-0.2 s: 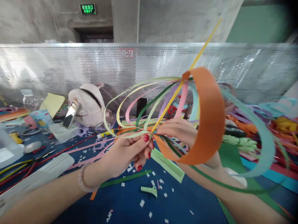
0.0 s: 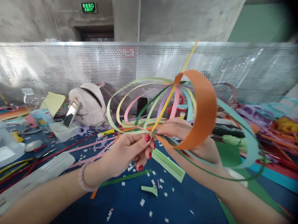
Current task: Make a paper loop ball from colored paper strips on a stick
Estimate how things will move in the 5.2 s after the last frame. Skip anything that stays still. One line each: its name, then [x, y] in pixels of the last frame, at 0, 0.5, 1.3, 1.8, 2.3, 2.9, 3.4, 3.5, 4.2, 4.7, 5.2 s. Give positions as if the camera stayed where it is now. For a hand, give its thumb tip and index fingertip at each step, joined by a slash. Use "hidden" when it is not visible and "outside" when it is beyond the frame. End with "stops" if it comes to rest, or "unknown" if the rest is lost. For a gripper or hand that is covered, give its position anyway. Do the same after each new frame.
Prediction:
colored paper loop ball on yellow stick: [168, 111] [164, 114] [156, 118] [154, 118] [151, 124] [152, 128] [153, 130] [152, 131] [149, 131] [134, 125] [136, 111]
left hand: [154, 139]/[152, 150] [155, 137]/[151, 154] [153, 137]/[155, 151] [139, 134]/[145, 128] [141, 135]/[145, 140] [144, 137]/[146, 141] [144, 138]/[147, 144] [141, 135]/[146, 141] [142, 133]/[144, 136] [103, 97]/[109, 99] [100, 94]/[104, 94]
right hand: [166, 135]/[156, 137] [163, 136]/[156, 136] [162, 136]/[154, 132] [157, 135]/[152, 131] [155, 139]/[149, 131] [155, 137]/[149, 132] [155, 136]/[147, 135] [155, 135]/[146, 134] [149, 141]/[159, 152] [173, 151]/[166, 137] [158, 125]/[156, 128]

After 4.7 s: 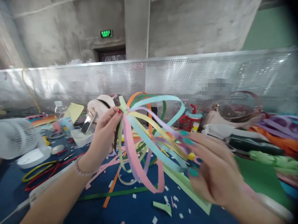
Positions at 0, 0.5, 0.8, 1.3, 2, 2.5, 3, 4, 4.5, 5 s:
colored paper loop ball on yellow stick: [149, 136] [148, 122] [150, 117] [149, 122] [150, 120] [151, 120] [161, 103] [156, 104] [159, 103] [199, 98]
small rolled light green paper piece: [162, 207] [162, 207] [162, 207] [162, 207] [162, 207] [162, 207] [162, 207] [162, 207] [166, 207] [164, 163]
left hand: [122, 111]/[127, 113] [119, 108]/[121, 108] [122, 108]/[121, 104] [121, 109]/[122, 107] [121, 109]/[121, 104] [121, 112]/[124, 106] [124, 112]/[127, 108] [144, 134]/[144, 141] [165, 214]/[161, 201] [168, 170]/[167, 170]
right hand: [186, 163]/[178, 148] [170, 136]/[167, 138] [173, 132]/[169, 132] [173, 133]/[171, 136] [174, 132]/[170, 133] [174, 133]/[174, 137] [177, 128]/[175, 131] [169, 132]/[170, 134] [172, 132]/[174, 132] [179, 127]/[182, 128]

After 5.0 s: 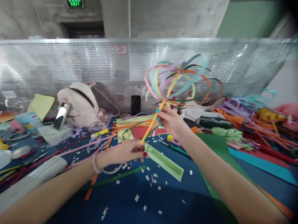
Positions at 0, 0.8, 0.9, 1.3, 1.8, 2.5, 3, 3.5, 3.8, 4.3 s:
colored paper loop ball on yellow stick: [175, 81] [205, 48] [208, 51] [183, 66] [171, 80] [162, 92] [158, 91] [162, 84] [153, 82] [148, 76]
small rolled light green paper piece: [144, 148] [144, 143] [143, 142] [143, 141] [144, 136] [143, 131] [141, 129] [140, 132] [137, 130] [136, 131]
left hand: [146, 154]/[146, 155] [146, 149]/[143, 150] [146, 146]/[143, 150] [146, 144]/[144, 150] [145, 140]/[145, 147] [142, 133]/[145, 144] [141, 133]/[141, 142] [139, 135]/[137, 145] [138, 133]/[138, 141] [136, 132]/[137, 142]
right hand: [156, 112]/[160, 113] [163, 108]/[165, 107] [164, 109]/[164, 109] [151, 121]/[153, 121] [154, 114]/[153, 117] [143, 123]/[143, 124] [146, 124]/[144, 126] [143, 129]/[138, 127] [143, 129]/[137, 127] [146, 131]/[139, 134]

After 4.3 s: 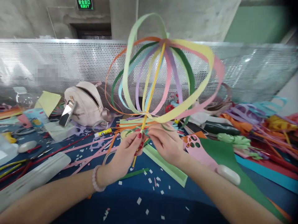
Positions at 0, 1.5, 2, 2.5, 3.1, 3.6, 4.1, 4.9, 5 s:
colored paper loop ball on yellow stick: [158, 78] [170, 72] [169, 73] [168, 73] [167, 73] [166, 74] [166, 74] [162, 70] [163, 73]
right hand: [153, 133]/[146, 136] [148, 136]/[151, 139] [149, 133]/[147, 135] [149, 133]/[149, 135] [149, 134]/[149, 136] [151, 133]/[151, 137] [150, 133]/[150, 137] [153, 130]/[148, 132] [152, 128]/[149, 129]

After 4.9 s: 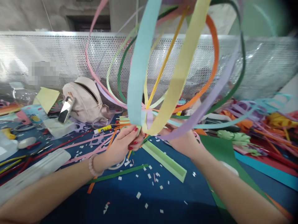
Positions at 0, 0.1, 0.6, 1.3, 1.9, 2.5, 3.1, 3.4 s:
colored paper loop ball on yellow stick: [165, 62] [166, 65] [168, 65] [171, 63] [168, 63] [170, 64] stops
small rolled light green paper piece: [139, 131] [140, 132] [142, 135] [143, 136] [143, 136] [143, 137] hidden hidden
left hand: [140, 128]/[141, 138] [140, 129]/[143, 138] [142, 132]/[141, 142] [143, 133]/[144, 145] [144, 134]/[144, 145] [144, 134]/[138, 145] stops
right hand: [154, 126]/[149, 128] [154, 124]/[150, 126] [148, 133]/[149, 135] [152, 132]/[149, 129] [152, 130]/[152, 135] [149, 134]/[148, 136] [149, 133]/[149, 135] [153, 132]/[151, 132]

